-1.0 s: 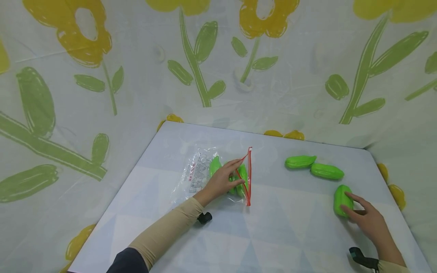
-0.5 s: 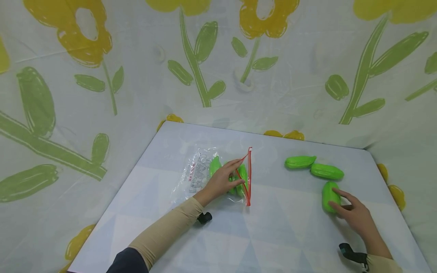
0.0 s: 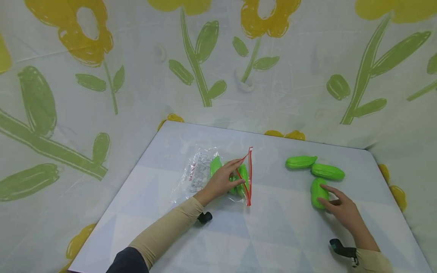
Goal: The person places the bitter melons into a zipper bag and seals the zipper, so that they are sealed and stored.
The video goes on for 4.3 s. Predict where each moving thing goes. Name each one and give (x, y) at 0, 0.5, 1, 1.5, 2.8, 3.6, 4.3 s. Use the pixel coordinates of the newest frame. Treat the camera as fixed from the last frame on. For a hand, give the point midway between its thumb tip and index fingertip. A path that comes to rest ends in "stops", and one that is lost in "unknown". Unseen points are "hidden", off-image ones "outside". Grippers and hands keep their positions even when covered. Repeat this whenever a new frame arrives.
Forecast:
green bitter melon: (320, 193) (305, 190) (296, 187) (294, 186) (287, 186) (279, 184) (269, 184)
right hand: (320, 192) (306, 189) (297, 187) (294, 186) (288, 187) (280, 186) (271, 186)

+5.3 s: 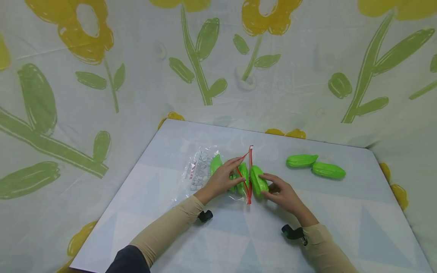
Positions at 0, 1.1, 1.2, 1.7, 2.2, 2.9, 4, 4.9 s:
green bitter melon: (258, 181) (248, 176) (247, 176) stops
right hand: (259, 186) (248, 180) (247, 180) (247, 180) (246, 181) (254, 181) (281, 180) (305, 175)

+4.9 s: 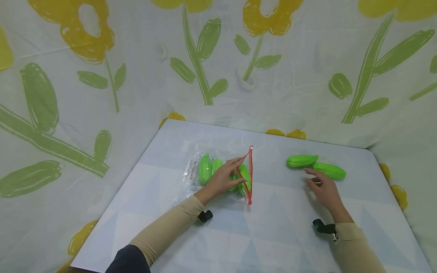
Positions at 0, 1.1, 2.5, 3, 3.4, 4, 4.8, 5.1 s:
green bitter melon: (329, 171) (328, 170) (329, 169) (327, 176) (321, 180) (301, 186) (288, 187) (286, 186)
right hand: (305, 175) (328, 171) (331, 170) (329, 174) (322, 179) (301, 185) (288, 187) (286, 186)

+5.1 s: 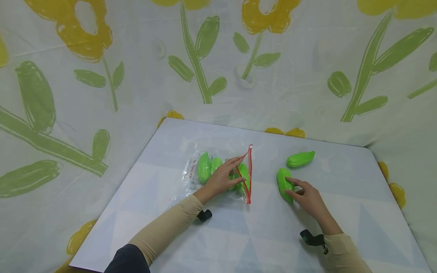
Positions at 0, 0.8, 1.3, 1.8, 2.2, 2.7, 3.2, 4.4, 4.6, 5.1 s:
green bitter melon: (285, 185) (282, 184) (280, 184) (279, 182) (276, 182) (269, 182) (262, 181) (247, 178) (246, 178) (243, 178)
right hand: (285, 185) (281, 185) (280, 184) (279, 183) (276, 183) (268, 184) (262, 183) (248, 181) (247, 179) (244, 179)

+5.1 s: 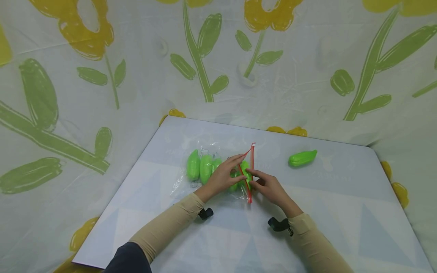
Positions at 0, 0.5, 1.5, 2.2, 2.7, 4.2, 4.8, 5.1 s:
right hand: (246, 178) (246, 179) (252, 178) (263, 177) (278, 172) (296, 157) (295, 160) (294, 163)

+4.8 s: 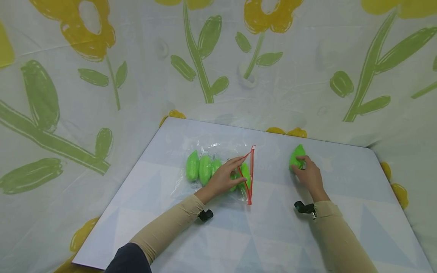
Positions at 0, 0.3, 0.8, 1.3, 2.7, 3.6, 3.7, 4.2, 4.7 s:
green bitter melon: (297, 159) (295, 162) (290, 169) (284, 175) (283, 176) (273, 172) (271, 172) (263, 171) (259, 170)
right hand: (295, 161) (294, 164) (290, 173) (287, 182) (286, 182) (278, 180) (277, 180) (269, 180) (265, 179)

